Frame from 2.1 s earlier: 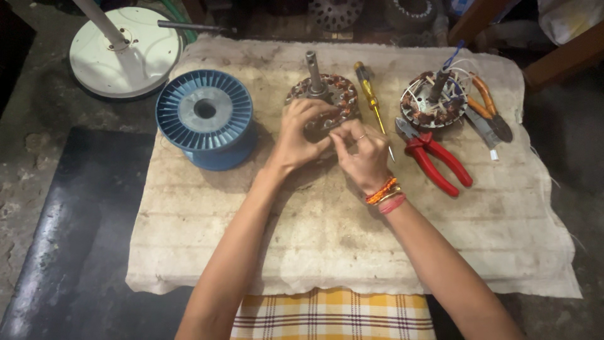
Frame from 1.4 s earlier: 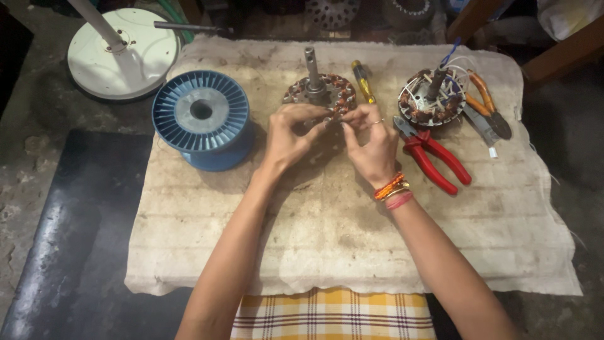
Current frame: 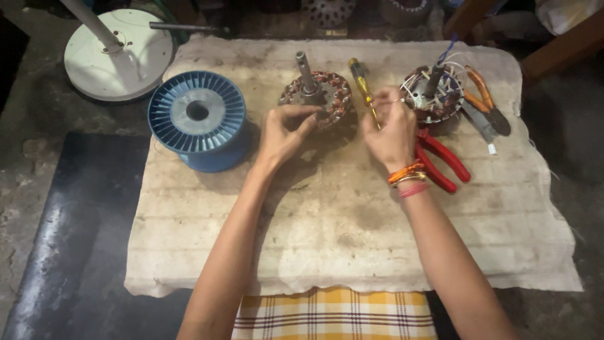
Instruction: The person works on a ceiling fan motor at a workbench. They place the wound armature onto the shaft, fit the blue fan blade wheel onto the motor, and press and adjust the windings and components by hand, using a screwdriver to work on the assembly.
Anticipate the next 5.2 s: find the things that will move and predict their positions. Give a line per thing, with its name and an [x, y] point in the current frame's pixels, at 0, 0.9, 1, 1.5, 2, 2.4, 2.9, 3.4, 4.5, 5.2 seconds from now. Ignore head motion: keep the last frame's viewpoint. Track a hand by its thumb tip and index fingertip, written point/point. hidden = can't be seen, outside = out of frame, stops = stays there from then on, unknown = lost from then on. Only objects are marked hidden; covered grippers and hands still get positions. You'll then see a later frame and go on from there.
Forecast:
blue plastic wire spool: [199, 119] [199, 119] [199, 119] [192, 122] [203, 189] [206, 166] [206, 166] [206, 166] [127, 180] [138, 236]
left hand: [314, 119]/[317, 107] [273, 114]/[249, 88] [263, 109]/[253, 102] [270, 120]/[283, 95] [232, 13]/[249, 11] [259, 61]/[269, 69] [280, 93]/[284, 87] [259, 150]/[191, 102] [100, 179]/[86, 160] [164, 234]/[155, 222]
right hand: [368, 111]/[376, 95] [310, 141]/[315, 103] [313, 139]/[319, 101] [323, 129]/[331, 96] [324, 124]/[332, 95] [321, 126]/[331, 98] [275, 140]/[290, 101] [325, 106]/[319, 91] [504, 93]/[507, 79] [478, 80]/[484, 66]

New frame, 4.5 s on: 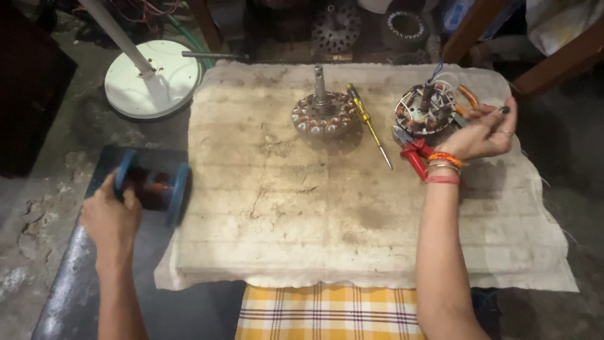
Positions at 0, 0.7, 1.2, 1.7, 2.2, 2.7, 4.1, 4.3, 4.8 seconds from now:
blue plastic wire spool: [153, 187] [157, 242] [157, 248] stops
left hand: [129, 186]/[118, 169] [181, 241]/[173, 230] [330, 137]/[333, 98] [305, 129]/[303, 126] [279, 108]/[275, 116] [328, 135]/[324, 132] [336, 151]/[342, 146] [333, 152]/[336, 145] [330, 150]/[332, 146]
right hand: [504, 109]/[506, 96] [477, 97]/[482, 84] [354, 122]/[347, 105] [361, 133]/[354, 122] [438, 100]/[441, 95] [340, 135]/[329, 122] [354, 140]/[351, 134] [351, 134]/[348, 131] [344, 123]/[345, 120]

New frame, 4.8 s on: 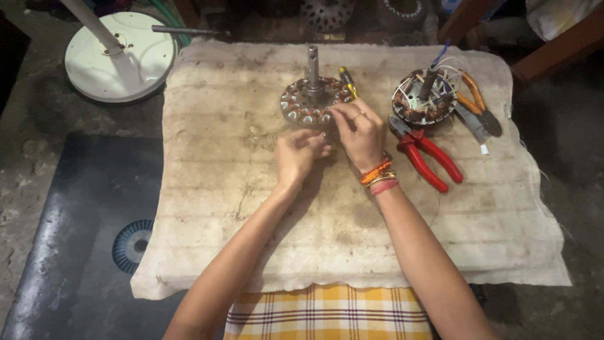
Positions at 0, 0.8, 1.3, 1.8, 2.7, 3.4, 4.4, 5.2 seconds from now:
thin copper wire strand: hidden hidden hidden [371, 210] hidden [347, 205] [336, 240] [336, 241]
left hand: [320, 139]/[322, 134] [322, 134]/[323, 133] [321, 134]/[324, 133] [322, 133]/[325, 132] [322, 138]/[322, 135] [326, 136]/[326, 133] [333, 141]/[325, 146] [315, 127]/[329, 109]
right hand: [335, 110]/[335, 106] [338, 100]/[338, 96] [350, 112]/[350, 107] [350, 124]/[346, 117] [342, 138]/[331, 133] [338, 126]/[333, 118] [337, 107]/[334, 100] [347, 108]/[351, 88]

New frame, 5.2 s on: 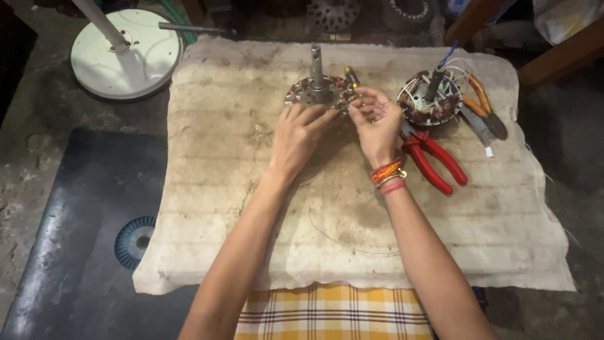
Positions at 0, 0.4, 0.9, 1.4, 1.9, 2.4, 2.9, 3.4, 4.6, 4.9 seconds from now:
thin copper wire strand: [338, 242] [344, 238] [356, 245] hidden hidden hidden hidden [319, 178] hidden hidden
right hand: [351, 108]/[355, 89] [349, 115]/[347, 96] [356, 118]/[357, 117] [336, 137]/[341, 141] [337, 130]/[341, 133] [343, 124]/[357, 123] [359, 115]/[361, 108] [356, 114]/[362, 111] [355, 128]/[353, 128] [343, 132]/[348, 134]

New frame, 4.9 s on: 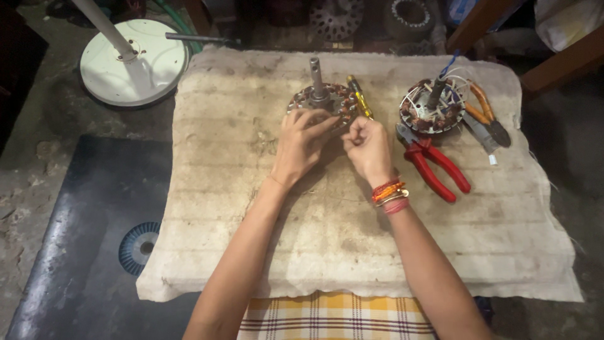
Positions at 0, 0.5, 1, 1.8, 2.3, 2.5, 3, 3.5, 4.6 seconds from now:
left hand: [327, 137]/[336, 119] [320, 136]/[333, 116] [334, 134]/[333, 116] [329, 137]/[338, 116] [324, 138]/[334, 119] [325, 138]/[333, 118] [325, 140]/[328, 116] [328, 143]/[329, 113] [319, 122]/[325, 113]
right hand: [346, 138]/[351, 140] [336, 141]/[339, 141] [346, 126]/[352, 127] [358, 122]/[363, 116] [355, 128]/[361, 128] [350, 134]/[352, 133] [337, 145]/[341, 138] [334, 145]/[332, 128] [340, 129]/[337, 113]

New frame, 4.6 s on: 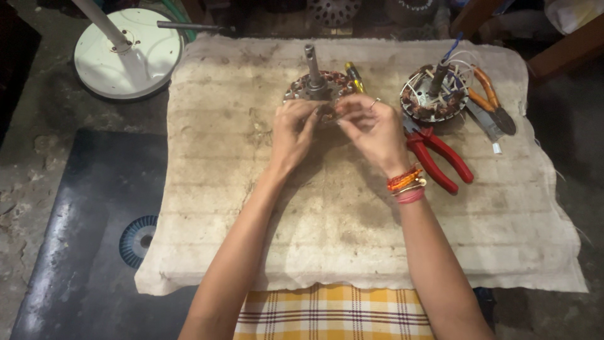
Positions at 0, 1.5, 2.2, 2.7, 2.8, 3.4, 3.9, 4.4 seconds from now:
left hand: [319, 112]/[325, 103] [326, 125]/[334, 106] [325, 130]/[342, 107] [329, 129]/[339, 109] [327, 130]/[335, 109] [326, 132]/[326, 108] [327, 129]/[328, 104] [324, 125]/[335, 108]
right hand: [340, 120]/[336, 102] [357, 103]/[356, 93] [355, 118]/[368, 106] [348, 124]/[358, 117] [345, 126]/[352, 118] [332, 128]/[334, 120] [334, 114]/[339, 114] [348, 102]/[355, 100]

